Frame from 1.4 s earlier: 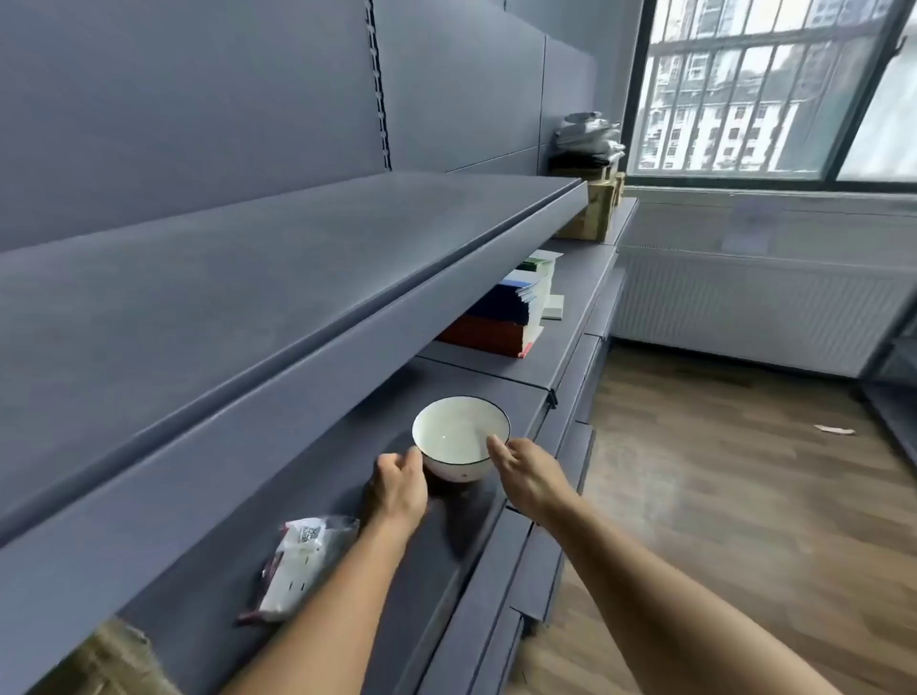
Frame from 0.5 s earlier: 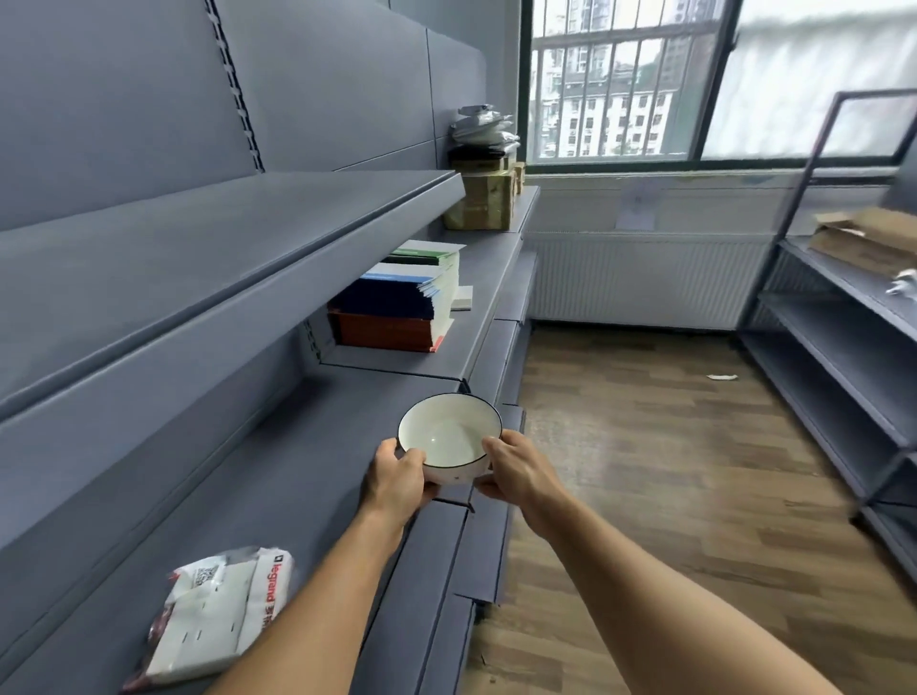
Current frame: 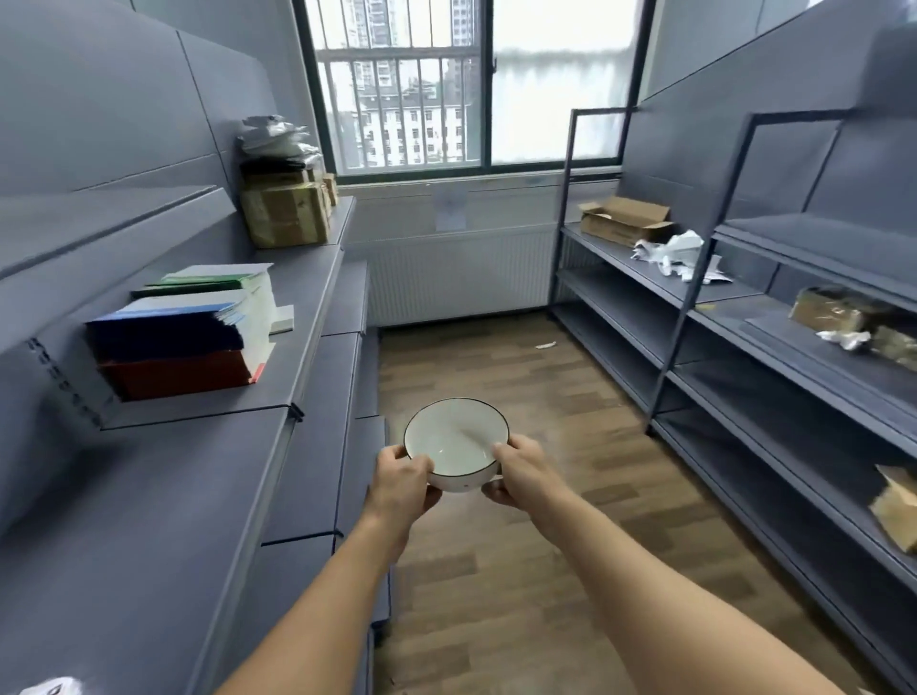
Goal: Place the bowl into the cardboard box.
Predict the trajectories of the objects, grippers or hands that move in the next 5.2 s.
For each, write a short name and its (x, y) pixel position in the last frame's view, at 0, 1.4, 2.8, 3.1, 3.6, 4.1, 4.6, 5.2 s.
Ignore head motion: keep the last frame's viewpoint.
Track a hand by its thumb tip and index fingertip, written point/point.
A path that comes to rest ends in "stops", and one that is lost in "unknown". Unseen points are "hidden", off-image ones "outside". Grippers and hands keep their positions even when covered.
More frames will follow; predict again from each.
white bowl with dark rim: (457, 443) (632, 437) (577, 299) (581, 290) (570, 266) (562, 251) (568, 233) (569, 221)
left hand: (425, 466)/(424, 451) (603, 450)/(609, 440) (557, 303)/(558, 301) (563, 294)/(564, 293) (555, 270)/(555, 269) (549, 253)/(550, 252) (557, 235)/(557, 235) (558, 224)/(558, 224)
right hand: (496, 456)/(478, 453) (667, 451)/(652, 449) (596, 303)/(588, 303) (599, 296)/(590, 293) (585, 271)/(578, 272) (575, 255)/(568, 257) (580, 237)/(574, 236) (579, 222)/(574, 222)

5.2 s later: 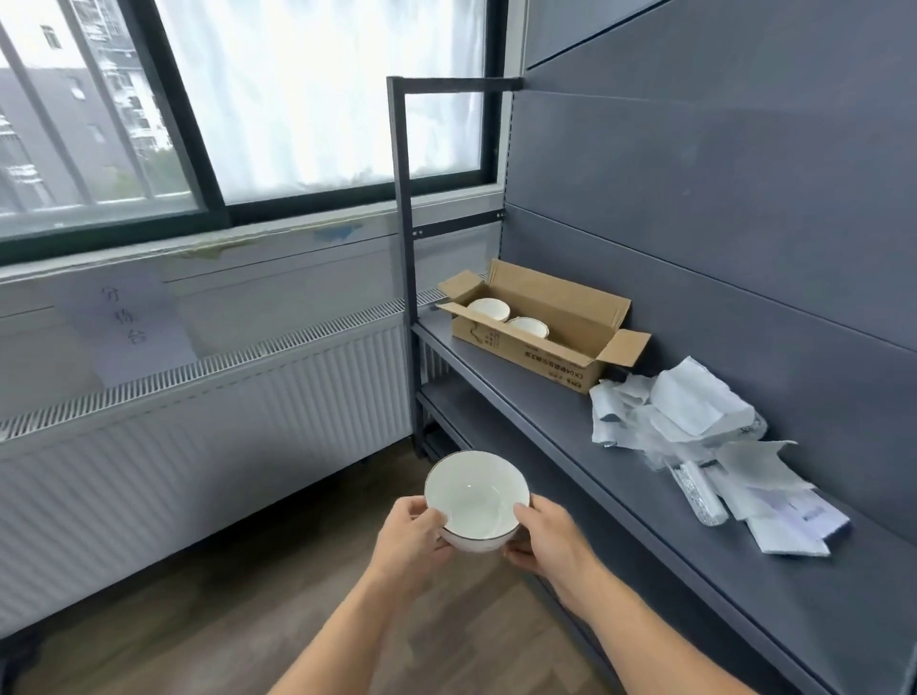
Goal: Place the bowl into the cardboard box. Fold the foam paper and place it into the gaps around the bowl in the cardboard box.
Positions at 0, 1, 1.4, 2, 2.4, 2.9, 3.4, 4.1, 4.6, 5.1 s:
white bowl with dark rim: (477, 499) (527, 300) (556, 285) (573, 305) (575, 323) (577, 334) (577, 339) (575, 341) (574, 332) (582, 325)
left hand: (442, 520)/(440, 505) (505, 305)/(501, 298) (536, 287)/(534, 285) (551, 305)/(554, 304) (553, 323)/(556, 324) (554, 330)/(557, 330) (556, 337)/(561, 347) (553, 338)/(555, 346) (555, 331)/(555, 334) (615, 332)/(621, 336)
right hand: (517, 509)/(498, 505) (550, 313)/(540, 313) (577, 297)/(569, 298) (590, 319)/(588, 320) (591, 336)/(597, 338) (588, 349)/(598, 352) (589, 350)/(603, 355) (586, 349)/(587, 359) (587, 343)/(586, 349) (635, 351)/(628, 350)

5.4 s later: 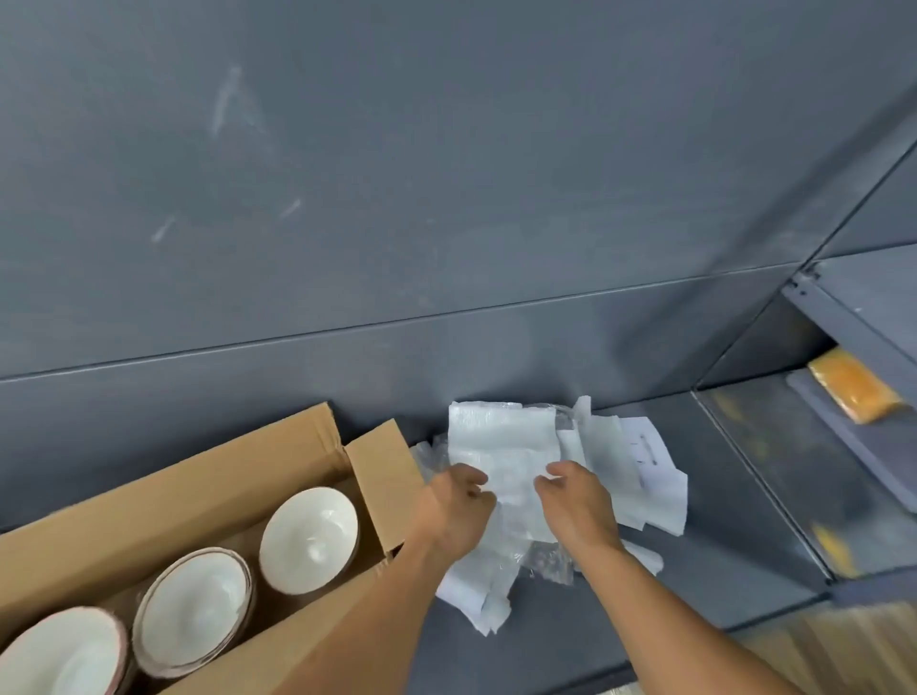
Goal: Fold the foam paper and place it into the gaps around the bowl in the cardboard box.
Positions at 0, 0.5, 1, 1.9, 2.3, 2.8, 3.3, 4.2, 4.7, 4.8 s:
white foam sheet: (503, 456) (504, 450) (504, 442) (372, 523) (357, 541) (348, 545) (331, 564) (284, 510) (279, 497) (279, 496)
left hand: (485, 488)/(481, 471) (483, 472)/(471, 449) (467, 443)/(443, 423) (304, 542)/(310, 530) (282, 548)/(291, 555) (299, 570)/(285, 550) (279, 608)/(288, 593) (222, 532)/(214, 522) (226, 515)/(229, 509) (231, 513)/(235, 504)
right hand: (543, 478)/(547, 465) (547, 454)/(554, 458) (554, 441)/(566, 454) (415, 486)/(410, 482) (389, 485)/(390, 493) (380, 492)/(378, 494) (384, 521)/(366, 532) (321, 480)/(326, 478) (322, 485)/(313, 476) (325, 479)/(312, 467)

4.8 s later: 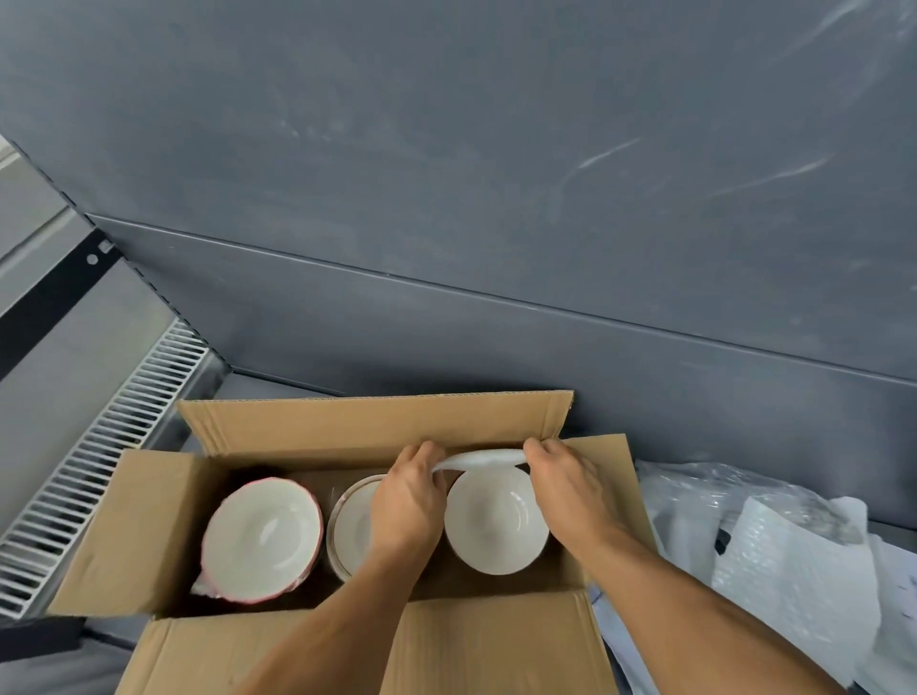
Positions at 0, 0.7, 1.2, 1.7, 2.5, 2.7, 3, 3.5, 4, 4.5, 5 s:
white bubble-lined foam sheet: (797, 585) (797, 585) (797, 585) (797, 585) (797, 585) (797, 585) (797, 585) (797, 585) (792, 584) (763, 594) (763, 610)
left hand: (442, 462)/(445, 453) (442, 459)/(442, 464) (446, 464)/(449, 472) (483, 461)/(485, 483) (482, 483)/(481, 471) (478, 488)/(476, 468) (470, 489)/(464, 454) (609, 556)/(605, 541) (762, 637)/(744, 593) (762, 639)/(734, 581) (727, 546)/(707, 519)
right hand: (537, 468)/(526, 448) (541, 461)/(528, 465) (507, 475)/(510, 457) (504, 485)/(514, 457) (505, 488)/(508, 453) (519, 491)/(522, 448) (533, 493)/(526, 450) (657, 549)/(637, 518) (833, 628)/(848, 587) (858, 646)/(851, 645) (842, 577)/(814, 540)

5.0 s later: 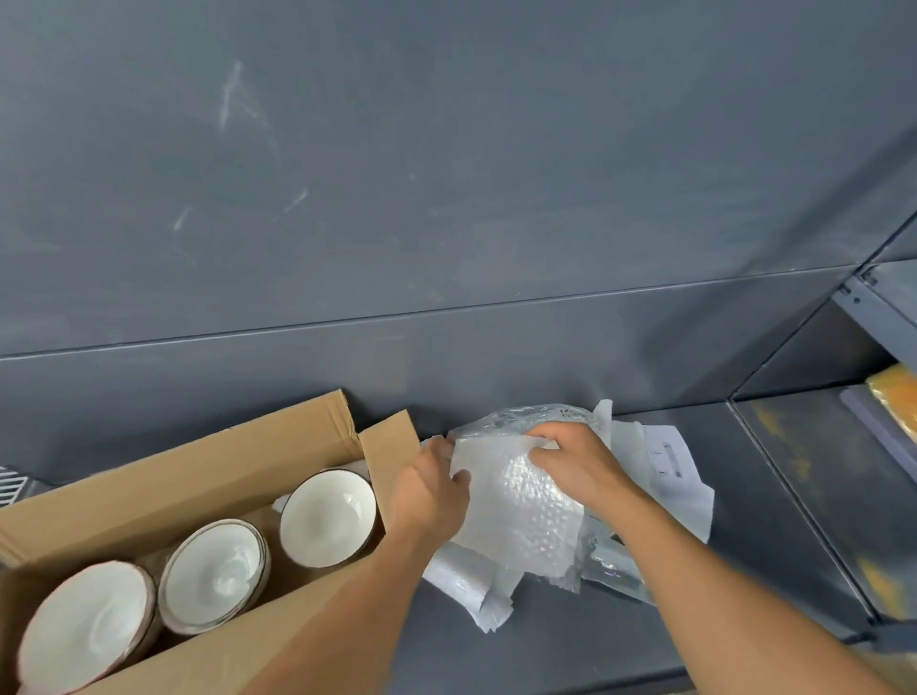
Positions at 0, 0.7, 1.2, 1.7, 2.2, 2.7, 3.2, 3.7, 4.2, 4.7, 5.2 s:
white bubble-lined foam sheet: (514, 503) (371, 490) (330, 542) (316, 544) (291, 550) (286, 546) (228, 537) (209, 507) (228, 517) stops
left hand: (459, 463)/(451, 450) (312, 523)/(309, 503) (243, 557)/(273, 544) (259, 576)/(266, 553) (222, 582)/(245, 559) (219, 583)/(221, 566) (170, 565)/(169, 550) (153, 518)/(155, 510) (167, 536)/(179, 538) (175, 542)/(188, 542) (168, 542)/(183, 537)
right hand: (535, 453)/(513, 434) (405, 476)/(403, 475) (380, 485)/(355, 508) (347, 529)/(338, 510) (331, 520)/(317, 522) (316, 532)/(306, 522) (263, 514)/(246, 512) (246, 483)/(240, 483) (272, 498)/(270, 501) (270, 504)/(262, 499) (266, 505)/(260, 501)

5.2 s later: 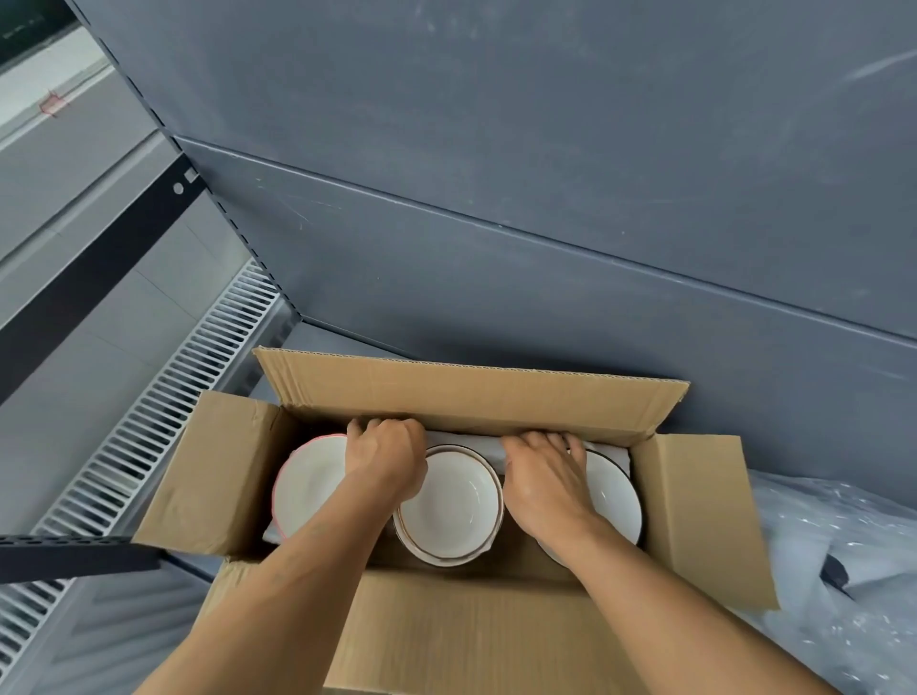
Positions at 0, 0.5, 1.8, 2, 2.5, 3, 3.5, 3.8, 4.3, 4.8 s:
white bubble-lined foam sheet: hidden hidden outside outside outside outside (889, 630) (823, 624) (756, 618) (710, 618)
left hand: (409, 444)/(417, 440) (469, 471)/(474, 451) (892, 685)/(885, 662) (904, 681)/(899, 662) outside outside outside (861, 646)/(860, 628) (717, 626)/(774, 634) outside/(700, 617)
right hand: (517, 458)/(502, 444) (554, 484)/(540, 456) outside outside outside outside outside outside outside/(903, 653) (832, 686)/(819, 615)

